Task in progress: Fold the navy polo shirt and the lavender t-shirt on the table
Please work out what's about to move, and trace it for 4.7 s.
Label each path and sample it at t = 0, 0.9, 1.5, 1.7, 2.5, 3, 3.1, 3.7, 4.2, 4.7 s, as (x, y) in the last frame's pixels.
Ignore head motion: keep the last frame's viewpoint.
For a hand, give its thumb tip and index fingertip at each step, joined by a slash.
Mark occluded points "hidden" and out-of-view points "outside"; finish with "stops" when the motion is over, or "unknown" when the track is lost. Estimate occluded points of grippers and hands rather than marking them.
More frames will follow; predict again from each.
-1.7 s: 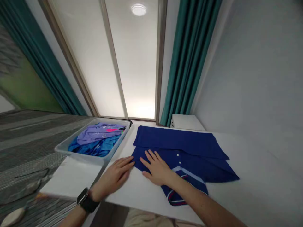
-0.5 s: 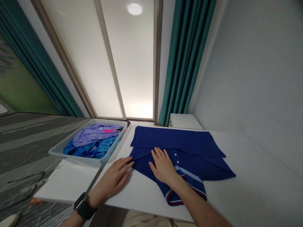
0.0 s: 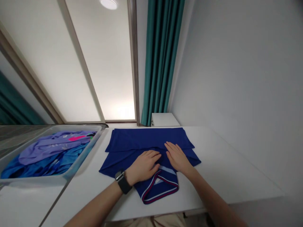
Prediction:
left hand: (159, 165)/(164, 157) (177, 176)/(179, 178) (168, 169)/(175, 175) (169, 166)/(173, 171) (170, 166)/(175, 172) (171, 173)/(176, 180) (170, 171)/(177, 177) (170, 164)/(175, 171) (171, 171)/(177, 179) (180, 175)/(185, 175)
right hand: (168, 152)/(164, 145) (191, 155)/(185, 149) (191, 162)/(187, 161) (192, 163)/(188, 162) (185, 165)/(183, 166) (189, 167)/(187, 168) (190, 165)/(187, 167) (189, 169)/(186, 168) (194, 167)/(189, 167) (201, 167)/(196, 166)

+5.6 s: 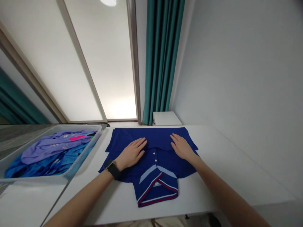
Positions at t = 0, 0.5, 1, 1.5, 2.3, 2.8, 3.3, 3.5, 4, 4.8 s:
left hand: (145, 151)/(149, 142) (139, 153)/(143, 143) (126, 133)/(130, 128) (122, 131)/(122, 130) (121, 129)/(121, 130) (136, 150)/(134, 145) (118, 148)/(126, 146) (114, 146)/(121, 146) (110, 144)/(117, 145) (114, 131)/(116, 127)
right hand: (171, 143)/(169, 136) (170, 134)/(170, 129) (170, 134)/(170, 129) (175, 131)/(175, 129) (178, 128)/(177, 129) (167, 147)/(167, 143) (178, 143)/(176, 144) (182, 145)/(177, 143) (191, 139)/(183, 138) (186, 128)/(185, 127)

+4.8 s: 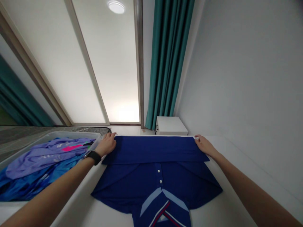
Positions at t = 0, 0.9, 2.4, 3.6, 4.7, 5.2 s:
navy polo shirt: (158, 171) (158, 170) (158, 151) (162, 170) (157, 169) (158, 168)
left hand: (114, 140)/(116, 134) (125, 138)/(126, 136) (122, 125)/(121, 126) (109, 193)/(114, 185) (106, 190)/(112, 178) (108, 191)/(113, 177)
right hand: (196, 139)/(194, 137) (186, 138)/(181, 136) (187, 126)/(186, 124) (217, 187)/(207, 178) (220, 175)/(202, 159) (221, 176)/(203, 160)

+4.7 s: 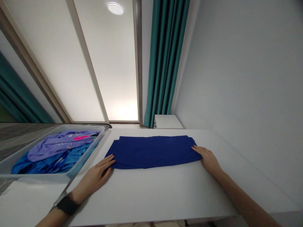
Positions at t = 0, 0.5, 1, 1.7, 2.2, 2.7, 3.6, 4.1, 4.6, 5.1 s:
left hand: (113, 169)/(117, 161) (114, 169)/(117, 160) (123, 168)/(128, 157) (152, 155)/(152, 146) (152, 155)/(152, 146) (144, 144)/(145, 140) (130, 138)/(131, 135) (151, 150)/(151, 143) stops
right hand: (206, 158)/(192, 147) (207, 160)/(194, 148) (191, 161)/(187, 149) (156, 147)/(156, 139) stops

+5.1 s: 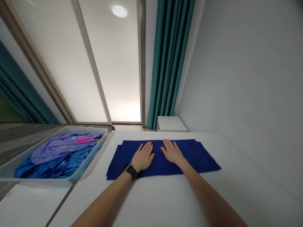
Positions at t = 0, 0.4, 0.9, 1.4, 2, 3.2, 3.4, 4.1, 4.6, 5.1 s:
navy polo shirt: (161, 158) (161, 158) (161, 158) (161, 158) (161, 158) (159, 151) (159, 132) (161, 142) (161, 143) (160, 147)
left hand: (154, 154)/(154, 146) (151, 155)/(152, 146) (157, 150)/(158, 142) (165, 154)/(164, 145) (142, 145)/(145, 141) (124, 142)/(123, 142) (125, 125)/(123, 125) (119, 152)/(123, 148) (120, 152)/(123, 148) (118, 156)/(122, 153)
right hand: (161, 147)/(164, 140) (159, 148)/(163, 142) (166, 150)/(166, 142) (181, 148)/(183, 142) (189, 149)/(190, 144) (192, 146)/(190, 146) (191, 129)/(190, 129) (198, 151)/(194, 148) (198, 152)/(193, 149) (199, 155)/(195, 152)

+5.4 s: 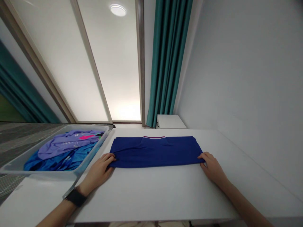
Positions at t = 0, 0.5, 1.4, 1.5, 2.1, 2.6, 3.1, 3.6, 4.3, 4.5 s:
navy polo shirt: (156, 152) (157, 156) (160, 158) (162, 157) (171, 158) (169, 157) (169, 156) (169, 156) stops
left hand: (112, 166)/(117, 162) (111, 169)/(116, 165) (111, 171)/(118, 167) (117, 173)/(124, 169) (124, 163)/(129, 160) (131, 153)/(134, 152) (135, 160)/(136, 150) (135, 162)/(136, 162) (126, 151)/(130, 148) (146, 166)/(148, 152)
right hand: (202, 162)/(198, 159) (208, 171)/(202, 166) (146, 161)/(147, 150) (152, 161)/(152, 151) (161, 157)/(159, 149) (136, 156)/(137, 156) (142, 147)/(142, 147) (149, 149)/(150, 149) (149, 147)/(149, 148) (149, 146)/(148, 147)

